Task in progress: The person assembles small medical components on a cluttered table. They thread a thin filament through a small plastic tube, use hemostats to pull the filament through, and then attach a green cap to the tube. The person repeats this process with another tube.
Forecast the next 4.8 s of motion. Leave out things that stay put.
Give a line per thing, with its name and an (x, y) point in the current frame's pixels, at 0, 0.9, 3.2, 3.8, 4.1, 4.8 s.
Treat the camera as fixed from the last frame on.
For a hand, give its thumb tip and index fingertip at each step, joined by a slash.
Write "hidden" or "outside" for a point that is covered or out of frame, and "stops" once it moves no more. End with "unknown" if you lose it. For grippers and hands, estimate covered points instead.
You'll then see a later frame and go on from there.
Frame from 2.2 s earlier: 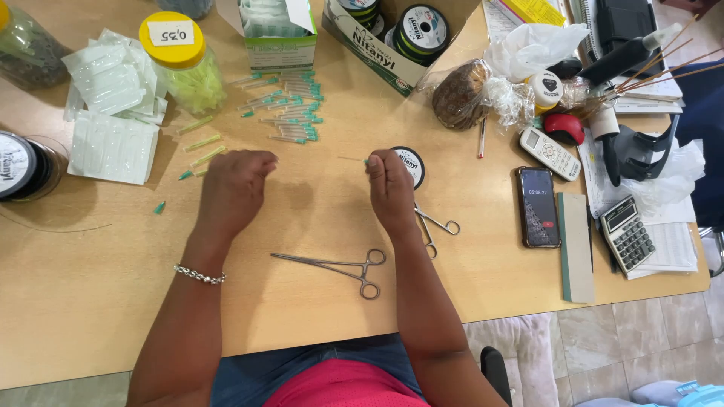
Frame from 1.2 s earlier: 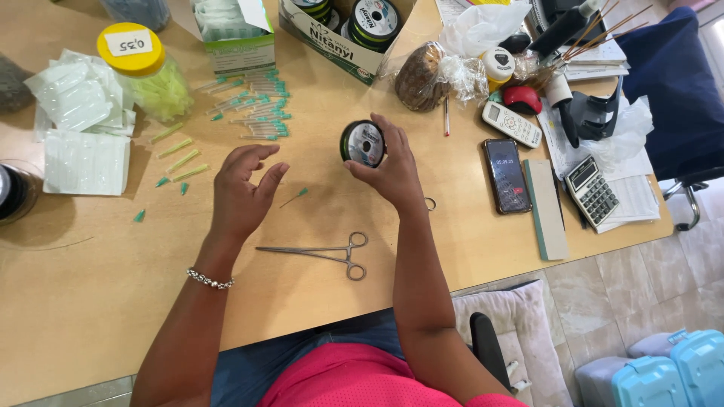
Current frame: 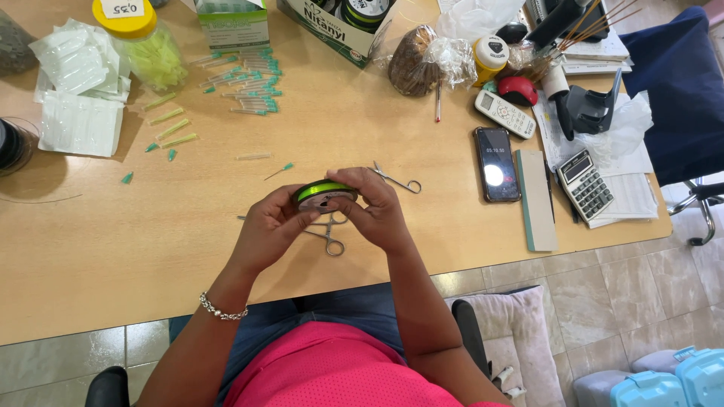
black spool of nylon line: (325, 196) (357, 172) (367, 200) (364, 167) (351, 134) (354, 133)
thin nylon filament: hidden hidden hidden hidden (328, 116) (266, 182)
left hand: (317, 216)/(315, 189) (280, 191)/(286, 184) (87, 219)/(64, 186) (335, 143)/(337, 143) (321, 123)/(321, 123) (315, 127)/(313, 127)
right hand: (330, 205)/(335, 174) (370, 165)/(376, 142) (354, 174)/(350, 171) (356, 141)/(355, 136) (341, 99)/(346, 103) (394, 210)/(398, 195)

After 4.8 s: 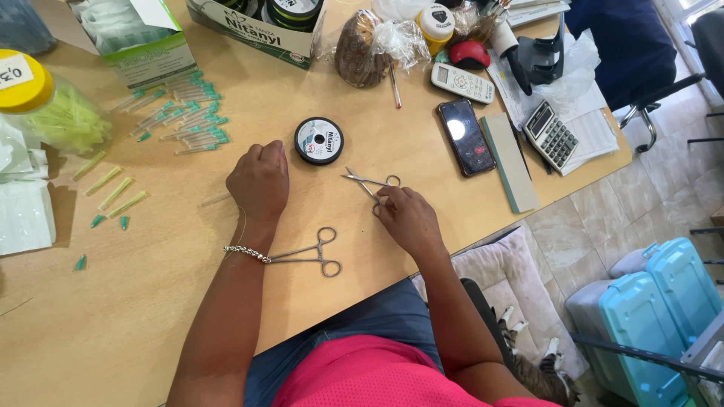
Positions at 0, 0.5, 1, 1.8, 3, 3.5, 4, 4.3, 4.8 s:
needle with green hub: hidden hidden hidden hidden hidden (157, 179) (172, 184) (165, 182) (162, 185)
small steel scissors: (371, 187) (363, 190) (301, 178) (358, 173) hidden (286, 181) stops
thin nylon filament: (242, 220) (243, 226) (241, 227) (280, 157) (343, 153) (339, 146) (224, 193) (215, 200) (211, 209)
left hand: (278, 148)/(276, 148) (275, 147)/(272, 147) (271, 146)/(269, 145) (278, 154)/(282, 152) (256, 200)/(254, 199) (162, 183)/(150, 174) (175, 186)/(173, 178) (170, 184)/(166, 180) (169, 184)/(163, 183)
right hand: (381, 212)/(381, 195) (385, 206)/(384, 194) (310, 180)/(310, 197) (373, 193)/(377, 184) (345, 103)/(345, 92) (337, 105)/(338, 97) (227, 193)/(229, 187) (222, 195)/(222, 188) (220, 206)/(229, 209)

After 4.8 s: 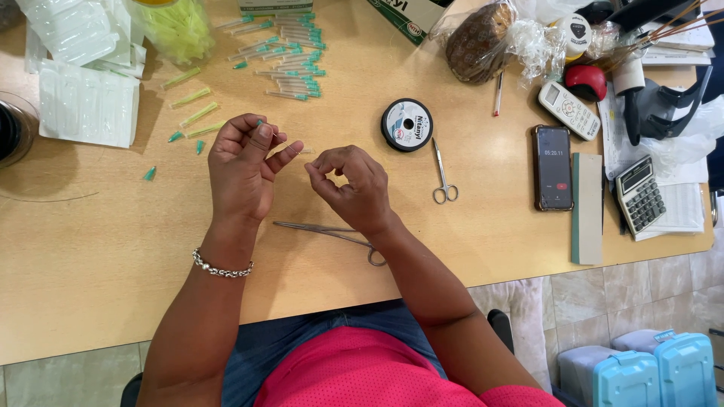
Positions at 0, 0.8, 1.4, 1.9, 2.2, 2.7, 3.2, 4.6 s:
needle with green hub: (260, 123) (264, 125) (267, 125) (278, 132) (247, 120) (273, 127) (285, 132) (323, 160)
thin nylon filament: (304, 165) (304, 163) (303, 163) (298, 167) (303, 166) (300, 169) (307, 166) (329, 209)
left hand: (267, 125)/(261, 122) (270, 126)/(265, 124) (272, 128)/(267, 124) (284, 132)/(279, 130) (254, 122)/(249, 119) (279, 130)/(272, 125) (292, 135)/(288, 130) (325, 166)/(327, 160)
right hand: (312, 165)/(323, 172) (313, 162)/(322, 170) (312, 162)/(310, 165) (307, 162)/(317, 153) (313, 164)/(322, 150) (307, 170)/(326, 142) (311, 166)/(326, 144) (381, 115)/(377, 118)

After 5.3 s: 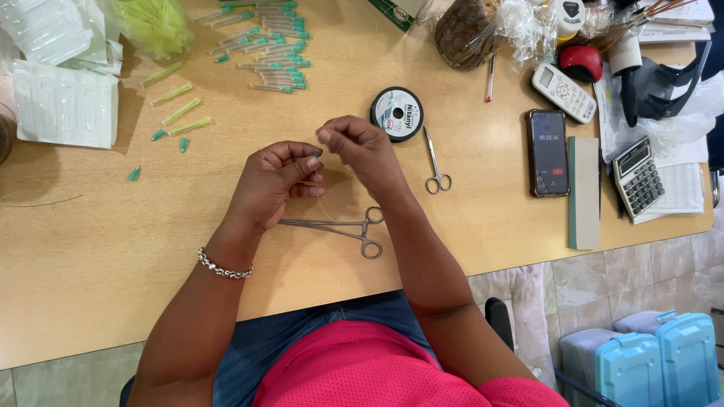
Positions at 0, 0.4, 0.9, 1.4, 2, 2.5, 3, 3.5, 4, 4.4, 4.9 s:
needle with green hub: (316, 154) (316, 154) (315, 155) (311, 153) (314, 153) (271, 132) (263, 123) (243, 114) (239, 111) (248, 111) (251, 114)
steel hemostat: (336, 228) (336, 228) (336, 228) (336, 228) (336, 228) (336, 228) (331, 238) (325, 225) (274, 174) (278, 164) (279, 164)
left hand: (319, 159)/(319, 154) (317, 159)/(318, 154) (318, 160)/(318, 153) (313, 157)/(313, 149) (315, 159)/(316, 152) (261, 130)/(258, 126) (257, 125)/(252, 121) (236, 117)/(231, 113) (231, 113)/(227, 114) (243, 115)/(239, 116) (243, 116)/(247, 113)
right hand: (320, 134)/(322, 134) (320, 139)/(323, 136) (328, 131)/(331, 135) (326, 133)/(324, 132) (319, 138)/(319, 141) (367, 244)/(355, 211) (377, 261)/(367, 227) (352, 264)/(354, 231) (272, 244)/(286, 226) (281, 231)/(296, 223) (280, 231)/(298, 219)

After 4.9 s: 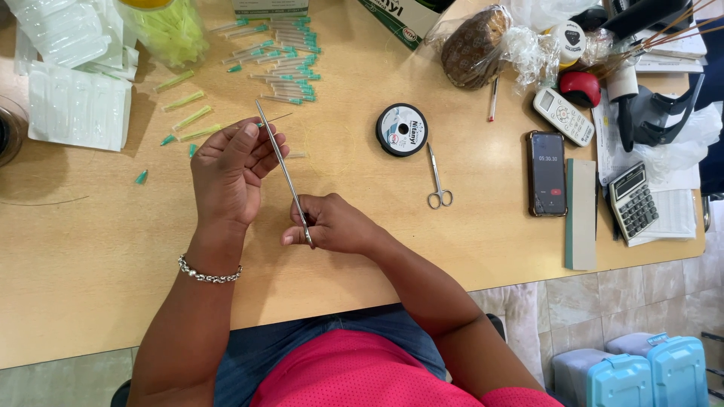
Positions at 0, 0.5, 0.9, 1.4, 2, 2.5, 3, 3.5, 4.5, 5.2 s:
needle with green hub: (261, 124) (257, 126) (258, 125) (258, 130) (259, 128) (234, 119) (258, 129) (292, 157) outside (100, 151)
steel hemostat: (285, 174) (286, 176) (287, 176) (292, 177) (289, 177) (302, 191) (311, 238) stops
thin nylon filament: hidden hidden hidden hidden (319, 172) (315, 171) (312, 170) (309, 160) (495, 121) (394, 145)
left hand: (254, 126)/(256, 123) (253, 126)/(255, 126) (253, 127)/(257, 127) (251, 129)/(261, 134) (255, 129)/(260, 136) (228, 121)/(240, 119) (251, 128)/(264, 127) (283, 152)/(299, 156) (4, 118)/(6, 106) (185, 148)/(165, 114)
right hand: (282, 240)/(301, 229) (286, 242)/(304, 230) (285, 236)/(304, 230) (320, 234)/(320, 241) (283, 242)/(307, 227) (300, 272)/(322, 227) (351, 261)/(346, 238) (306, 172)/(314, 156) (518, 119)/(517, 114) (357, 132)/(358, 131)

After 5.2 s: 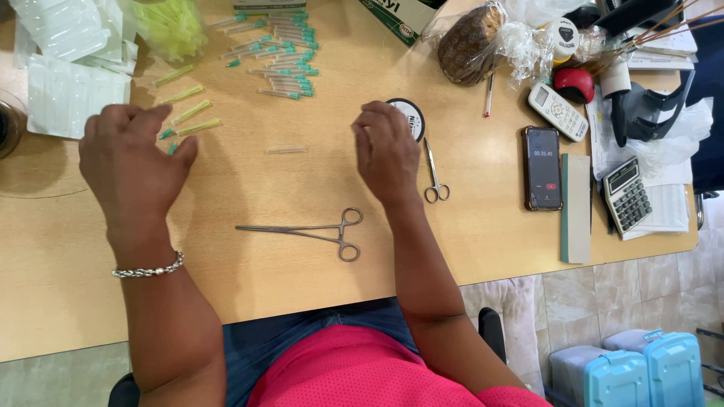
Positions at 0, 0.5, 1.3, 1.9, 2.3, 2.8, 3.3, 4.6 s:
needle with green hub: (103, 141) (162, 168) stops
thin nylon filament: (394, 138) (311, 158) (297, 153) (319, 156) (318, 162) stops
left hand: (187, 141)/(167, 106) (309, 157)/(300, 162) (293, 145)/(291, 143) (314, 167)/(312, 165) (314, 168)/(313, 166) (317, 171)/(316, 169) stops
right hand: (357, 124)/(358, 123) (315, 155)/(326, 161) (298, 166)/(298, 157) (331, 140)/(330, 144) (321, 147)/(323, 151) stops

